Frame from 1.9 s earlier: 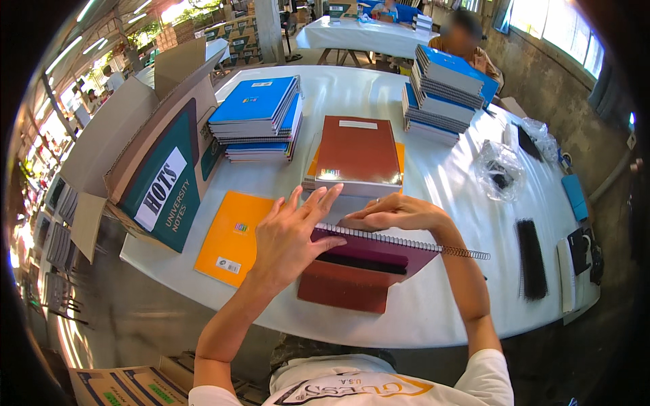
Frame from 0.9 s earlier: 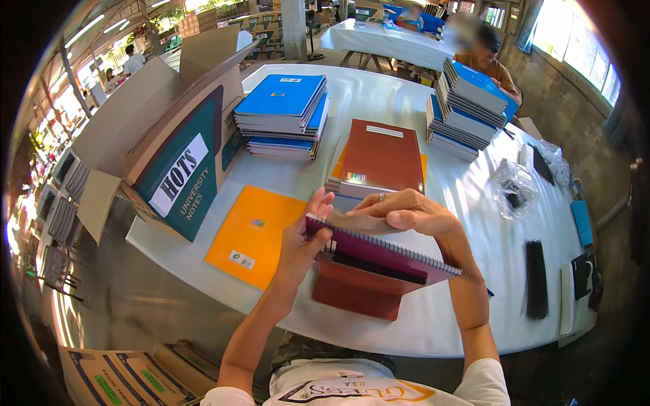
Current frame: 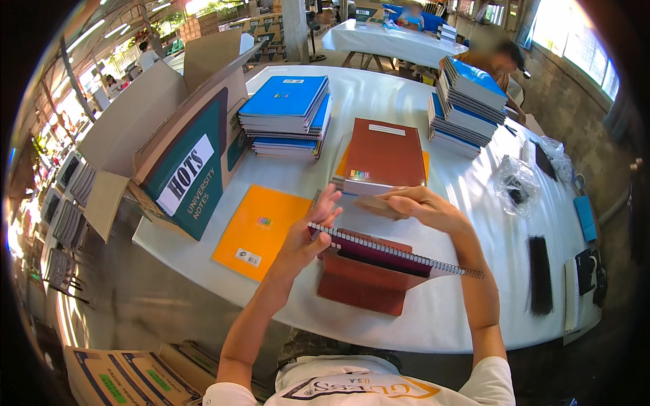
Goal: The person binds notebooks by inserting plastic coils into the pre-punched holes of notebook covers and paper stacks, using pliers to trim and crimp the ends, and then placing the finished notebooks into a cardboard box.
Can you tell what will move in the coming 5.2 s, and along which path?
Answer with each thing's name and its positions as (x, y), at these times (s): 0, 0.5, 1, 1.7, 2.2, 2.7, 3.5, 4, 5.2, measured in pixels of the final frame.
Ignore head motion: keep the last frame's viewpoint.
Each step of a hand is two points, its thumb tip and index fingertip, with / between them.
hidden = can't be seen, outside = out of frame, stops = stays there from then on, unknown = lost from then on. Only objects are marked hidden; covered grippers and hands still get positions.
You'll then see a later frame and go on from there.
purple notebook: (380, 258) (366, 192) (374, 245) (371, 244) (259, 164) (235, 164) (271, 216) (291, 243) (291, 243)
orange notebook: (260, 232) (260, 232) (260, 232) (260, 232) (260, 232) (255, 245) (240, 259) (261, 245) (287, 233)
small brown pad: (380, 207) (444, 220) stops
blue-handled pliers: hidden (480, 285) (406, 325) (412, 318) (484, 283) stops
black spiral coil: (396, 253) (388, 197) (421, 274) (419, 277) (257, 117) (220, 132) hidden hidden hidden
left hand: (333, 236)/(335, 194) (348, 241)/(348, 197) (390, 306)/(413, 278) (384, 299)/(410, 271) (213, 135)/(214, 111) (209, 153)/(198, 125) (228, 252)/(239, 215) (245, 218)/(247, 202) (390, 194)/(411, 181)
right hand: (390, 203)/(380, 208) (466, 302)/(479, 278) (415, 333)/(425, 312) (424, 324)/(414, 317) (306, 297)/(311, 292) (293, 264)/(300, 252) (301, 228)/(279, 212) (294, 260)/(303, 240) (383, 364)/(368, 347)

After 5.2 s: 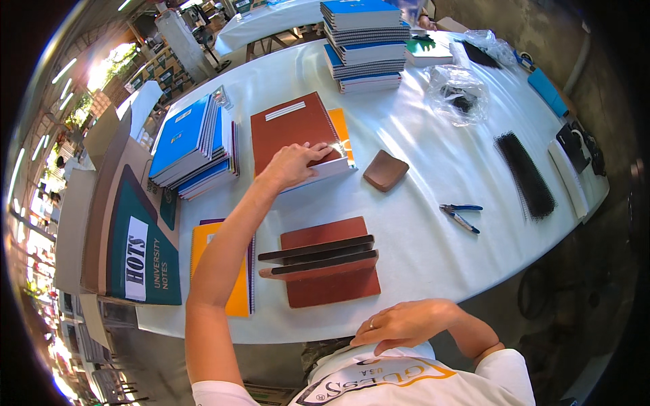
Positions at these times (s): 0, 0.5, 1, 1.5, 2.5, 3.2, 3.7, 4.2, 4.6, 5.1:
brown notebook: (292, 132) (294, 130) (292, 133) (296, 138) (342, 233) (311, 252) (370, 252) (328, 248) (340, 252) (331, 248)
black spiral coil: hidden hidden hidden hidden hidden hidden hidden (474, 194) (515, 148) (460, 213)
left hand: (313, 175)/(329, 149) (306, 174)/(324, 150) (300, 179)/(324, 156) (340, 154)/(339, 118) (262, 269)/(261, 221) (220, 284)/(195, 242) (364, 284)/(310, 206) (388, 227)/(383, 194) (392, 228)/(386, 193) (391, 230)/(392, 192)
right hand: (375, 354)/(354, 342) (419, 277)/(396, 271) (396, 184)/(383, 196) (344, 186)/(339, 175) (406, 234)/(405, 233) (468, 175)/(471, 166) (495, 148)/(495, 148) (420, 207)/(419, 197) (505, 135)/(496, 138) (418, 215)/(415, 203)

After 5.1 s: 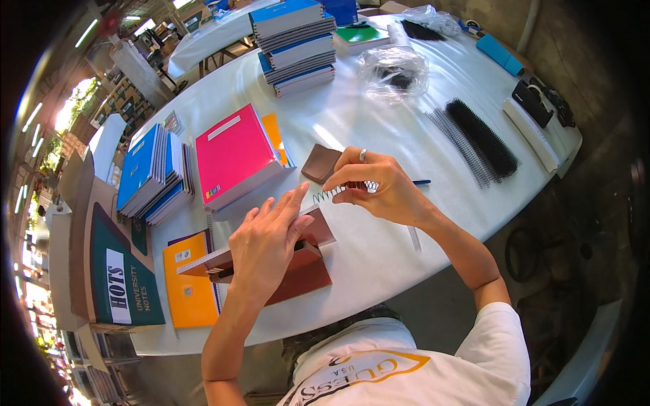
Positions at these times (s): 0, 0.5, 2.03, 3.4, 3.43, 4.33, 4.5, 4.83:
brown notebook: (254, 247) (253, 252) (257, 268) (246, 254) stops
small brown pad: (321, 163) (321, 163) (317, 164) (317, 196) (298, 214) (245, 232) (247, 218) (245, 232)
black spiral coil: (382, 191) (378, 198) (376, 246) (345, 208) (343, 214) (307, 226) (297, 218) (316, 215)
left hand: (312, 221)/(305, 184) (316, 234)/(311, 195) (337, 260)/(333, 215) (301, 239)/(268, 178) (301, 240)/(267, 177) (268, 250)/(221, 194) (263, 252)/(215, 198) (259, 253)/(209, 200)
right hand: (337, 201)/(327, 190) (348, 221)/(336, 214) (325, 174)/(330, 158) (315, 212)/(291, 210) (314, 213)/(290, 211) (275, 215)/(251, 222) (279, 209)/(252, 219) (258, 232)/(255, 218)

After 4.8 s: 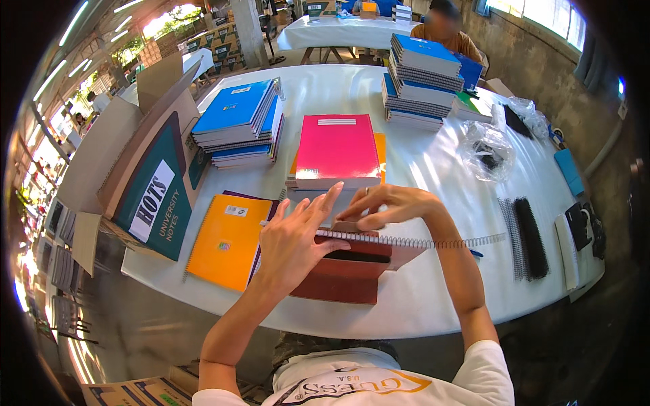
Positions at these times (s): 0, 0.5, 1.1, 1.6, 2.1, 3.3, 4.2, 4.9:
brown notebook: (345, 247) (342, 246) (350, 245) (343, 246) (310, 186) (327, 242) (197, 178) (232, 238)
small brown pad: (353, 226) (337, 216) (320, 216) (366, 193) (427, 187) stops
blue-handled pliers: (475, 254) (475, 254) (475, 254) (468, 257) (464, 259) (374, 329) (461, 256) (461, 256)
black spiral coil: (410, 243) (382, 239) (358, 237) (355, 237) (316, 187) (381, 252) (169, 135) (257, 248)
left hand: (346, 250)/(341, 182) (319, 243)/(296, 174) (297, 230)/(283, 193) (278, 235)/(297, 206) (277, 244)/(279, 192) (349, 297)/(375, 272) (136, 174)/(126, 142) (356, 187)/(382, 173)
right hand: (362, 232)/(348, 218) (340, 222)/(332, 212) (336, 213)/(313, 212) (364, 198)/(354, 189) (448, 271)/(458, 249) (374, 326)/(363, 321) (308, 249)/(293, 206) (404, 157)/(397, 158)

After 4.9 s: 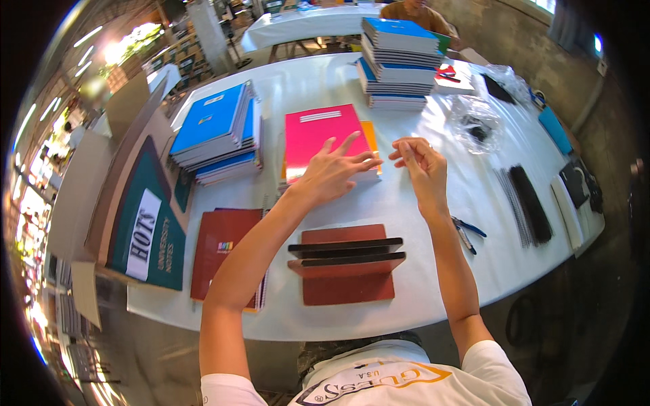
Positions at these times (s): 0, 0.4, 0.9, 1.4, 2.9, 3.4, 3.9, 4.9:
pink notebook: (323, 138) (328, 134) (328, 134) (332, 133) (323, 254) (402, 248) (366, 249) (362, 249)
black spiral coil: hidden hidden hidden hidden hidden (511, 207) (501, 215) (492, 217)
left hand: (353, 181)/(378, 162) (358, 177)/(385, 165) (352, 162)/(383, 149) (374, 132)/(373, 100) (238, 272)/(204, 227) (414, 272)/(399, 200) (417, 235)/(418, 206) (421, 236)/(430, 203)
right hand: (402, 144)/(394, 146) (437, 191)/(431, 191) (372, 197)/(367, 197) (327, 153)/(343, 142) (491, 185)/(492, 182) (503, 176)/(506, 177) (464, 208)/(461, 199) (440, 235)/(441, 217)

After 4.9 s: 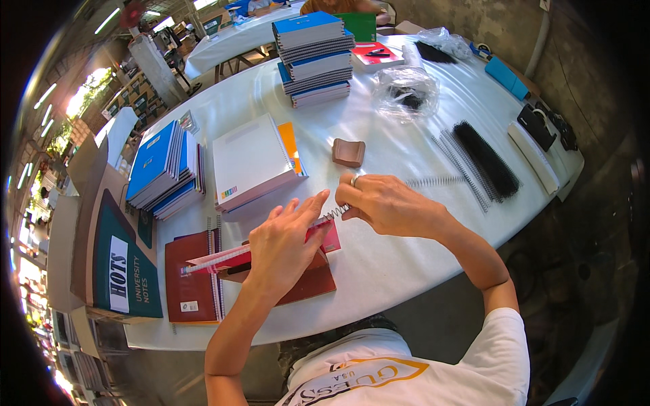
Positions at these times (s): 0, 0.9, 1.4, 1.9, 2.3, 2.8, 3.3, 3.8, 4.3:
small brown pad: (348, 152) (346, 152) (330, 209) (325, 198) (335, 198) (331, 214) (318, 215) (296, 213) (282, 217)
black spiral coil: (404, 186) (387, 235) (365, 208) (358, 205) (358, 210) (372, 222) (361, 221) (362, 195) (347, 207)
left hand: (325, 225)/(325, 190) (342, 259)/(338, 226) (317, 241)/(295, 179) (315, 234)/(298, 180) (316, 235)/(299, 182) (317, 239)/(300, 184) (310, 241)/(286, 185) (301, 245)/(277, 189) (286, 251)/(260, 197)
right hand: (346, 219)/(340, 200) (352, 167)/(352, 153) (342, 212)/(318, 210) (344, 199)/(323, 197) (352, 182)/(326, 196) (349, 210)/(323, 214) (336, 208)/(309, 212) (310, 215)/(294, 213) (291, 218)/(281, 219)

